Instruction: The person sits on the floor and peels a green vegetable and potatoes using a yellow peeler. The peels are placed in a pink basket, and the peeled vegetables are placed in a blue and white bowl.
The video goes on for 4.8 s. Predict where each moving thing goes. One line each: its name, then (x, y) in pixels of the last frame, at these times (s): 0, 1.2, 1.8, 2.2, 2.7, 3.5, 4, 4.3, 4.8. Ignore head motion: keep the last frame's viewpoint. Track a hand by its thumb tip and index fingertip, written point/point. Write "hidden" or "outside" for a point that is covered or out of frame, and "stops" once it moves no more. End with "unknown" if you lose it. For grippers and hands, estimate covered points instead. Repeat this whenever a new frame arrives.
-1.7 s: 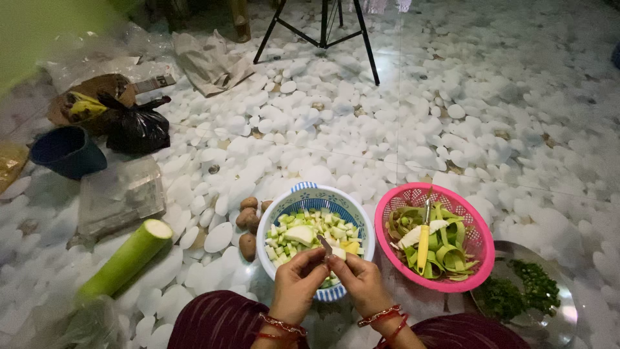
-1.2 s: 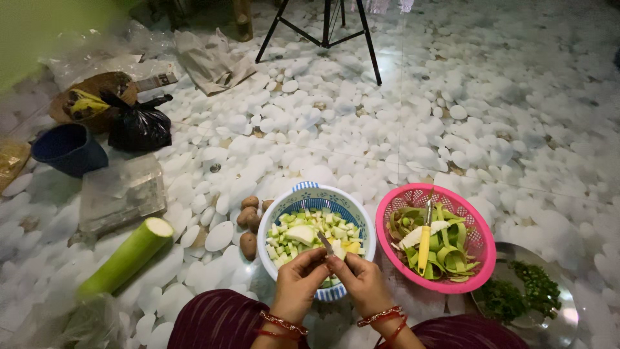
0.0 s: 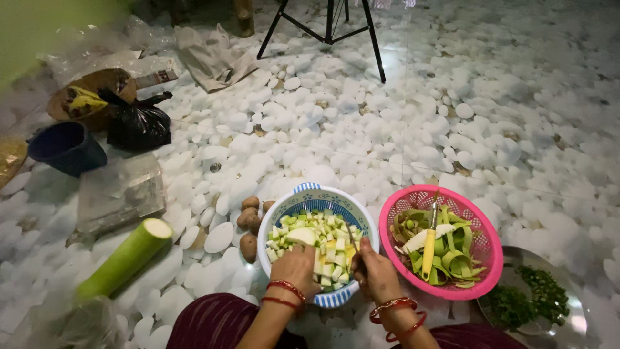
yellow-handled knife: (356, 247) (340, 252) (337, 250) (336, 247) (338, 252) (333, 250) (332, 253) (337, 250) (339, 248)
peeled gourd slice: (315, 261) (328, 261) (329, 258) (331, 254) (326, 260) (332, 257) stops
left hand: (314, 284)/(309, 253) (317, 267)/(319, 251) (318, 267)/(319, 251) (321, 265)/(322, 248) (322, 272)/(322, 255) (327, 269)/(327, 255) (324, 272)/(322, 257) (323, 268)/(322, 255) (324, 267)/(325, 254)
right hand: (366, 240)/(355, 268) (343, 259)/(340, 264) (340, 259)/(335, 277) (336, 263)/(331, 267) (338, 260)/(332, 275) (338, 262)/(330, 275) (332, 266)/(342, 279) stops

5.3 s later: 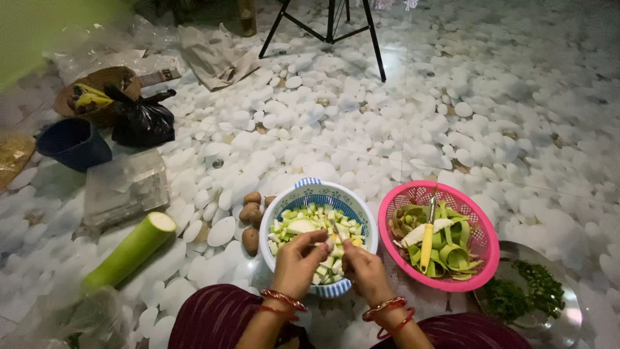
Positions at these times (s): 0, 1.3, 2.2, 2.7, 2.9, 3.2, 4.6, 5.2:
yellow-handled knife: (342, 241) (355, 241) (331, 250) (331, 250) (340, 242) (328, 250) (331, 244) (346, 246)
peeled gourd wedge: (302, 227) (318, 232) (322, 251) (324, 251) (323, 249) (326, 250) (333, 248) hidden
left hand: (324, 248)/(325, 237) (313, 242)/(312, 226) (317, 261)/(317, 245) (318, 260)/(316, 244) (319, 260)/(319, 245) (321, 256)/(319, 245) (322, 258)/(325, 247) (334, 247)/(337, 233)
right hand: (350, 243)/(346, 267) (341, 251)/(357, 256) (333, 257)/(347, 271) (332, 259)/(335, 270) (334, 258)/(340, 261) (331, 260)/(329, 268) (328, 257)/(329, 259) (346, 242)/(347, 265)

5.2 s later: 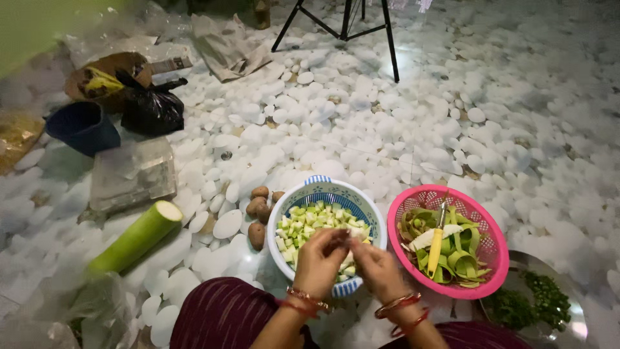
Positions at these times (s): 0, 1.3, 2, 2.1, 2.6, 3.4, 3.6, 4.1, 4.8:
yellow-handled knife: (355, 246) (362, 242) (337, 247) stops
oblong potato: (257, 236) (251, 230) (283, 242) (297, 253) (295, 314) (275, 337) (274, 328) hidden hidden
left hand: (345, 247)/(348, 233) (250, 216)/(241, 212) (275, 213)/(286, 214) (299, 224)/(308, 228) (289, 284)/(299, 294) (258, 311)/(271, 315) (261, 307)/(275, 311) (293, 268)/(302, 277) (309, 258)/(314, 274)
right hand: (356, 243)/(356, 265) (359, 251)/(366, 234) (366, 265)/(370, 249) (378, 269)/(383, 254) (378, 294)/(378, 279) (358, 275)/(361, 263) (362, 263)/(366, 254) (359, 270)/(362, 261) (402, 267)/(409, 252)

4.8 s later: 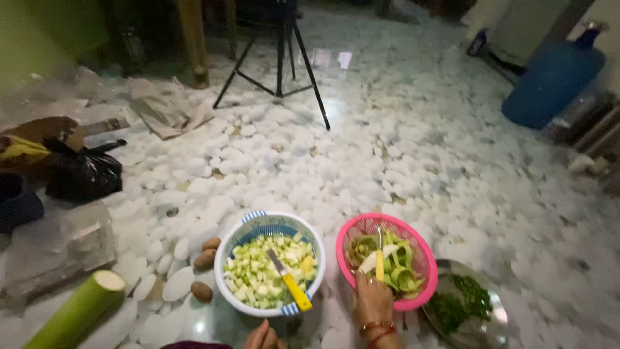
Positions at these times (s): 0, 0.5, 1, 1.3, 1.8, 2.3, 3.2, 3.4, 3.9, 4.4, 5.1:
yellow peeler: (380, 257) (380, 257) (363, 313) (377, 305) (381, 310) (383, 310) (397, 334) (394, 314) (396, 311) (394, 310) (403, 340)
pink plastic basket: (387, 261) (378, 315) (379, 324) stops
oblong potato: hidden outside (341, 328) (353, 324) (366, 305) (372, 315) (375, 312) (375, 312) (379, 313) stops
left hand: (267, 303)/(273, 318) (283, 328)/(284, 345) (338, 306)/(342, 313) (348, 293)/(361, 310) (354, 283)/(371, 293) (363, 288)/(374, 291) (360, 290)/(377, 292) (362, 293)/(382, 294) (369, 294)/(385, 300) (367, 292)/(381, 294) (368, 290)/(389, 301)
right hand: (354, 293)/(358, 278) (350, 339)/(358, 338) (371, 327)/(377, 303) (385, 308)/(377, 299) (388, 318)/(384, 291) (378, 341)/(386, 286) (379, 337)/(368, 312) (384, 330)/(396, 282) (386, 335)/(393, 297) (379, 338)/(394, 284) outside/(368, 330)

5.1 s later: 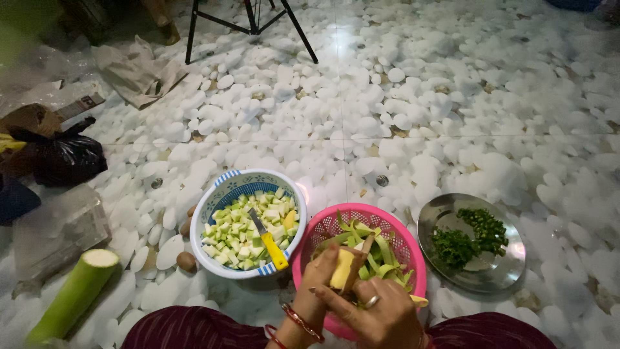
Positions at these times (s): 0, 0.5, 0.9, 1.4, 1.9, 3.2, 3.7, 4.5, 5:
yellow peeler: (378, 289) (377, 290) (373, 260) (375, 293) (371, 295) (365, 269) (367, 268) (363, 256) (356, 252)
oblong potato: (344, 269) (342, 266) (338, 271) (342, 269) (343, 269) (341, 266) (339, 265) (339, 253) (332, 245)
left hand: (330, 242)/(356, 251) (328, 242)/(350, 250) (330, 250)/(352, 245) (337, 252)/(352, 253) (330, 247)/(348, 252) (327, 246)/(352, 251) (326, 245)/(344, 249) (323, 236)/(335, 242) (319, 232)/(332, 230)
right hand: (332, 315)/(321, 287) (338, 296)/(325, 276) (329, 300)/(346, 244) (339, 305)/(325, 282) (336, 311)/(320, 284) (335, 293)/(336, 260) (343, 280)/(346, 247) (350, 264)/(353, 228) (337, 248)/(327, 223)

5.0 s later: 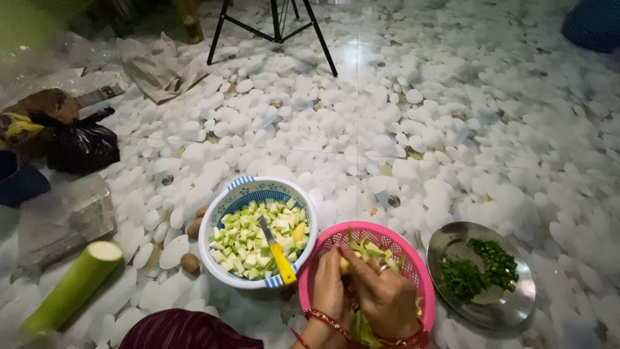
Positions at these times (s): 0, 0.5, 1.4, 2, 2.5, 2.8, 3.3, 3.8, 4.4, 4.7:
yellow peeler: (373, 277) (368, 264) (369, 274) (364, 278) (372, 283) (372, 276) (375, 281) (380, 286) (371, 289) (380, 275)
oblong potato: (345, 265) (347, 265) (348, 274) (346, 272) (353, 269) (356, 269) (362, 264) (363, 263) (354, 268) (336, 258)
left hand: (333, 250)/(346, 249) (340, 246)/(346, 249) (342, 250)/(351, 257) (344, 250)/(358, 256) (340, 252)/(358, 256) (340, 251)/(355, 251) (343, 253)/(357, 252) (345, 248)/(356, 248) (341, 258)/(362, 257) (312, 248)/(334, 248)
right hand: (353, 271)/(346, 244) (353, 274)/(351, 238) (349, 294)/(349, 253) (348, 289)/(349, 257) (356, 288)/(340, 264) (351, 282)/(362, 243) (358, 280)/(347, 257) (364, 284)/(345, 262) (352, 287)/(339, 264) (369, 278)/(371, 253)

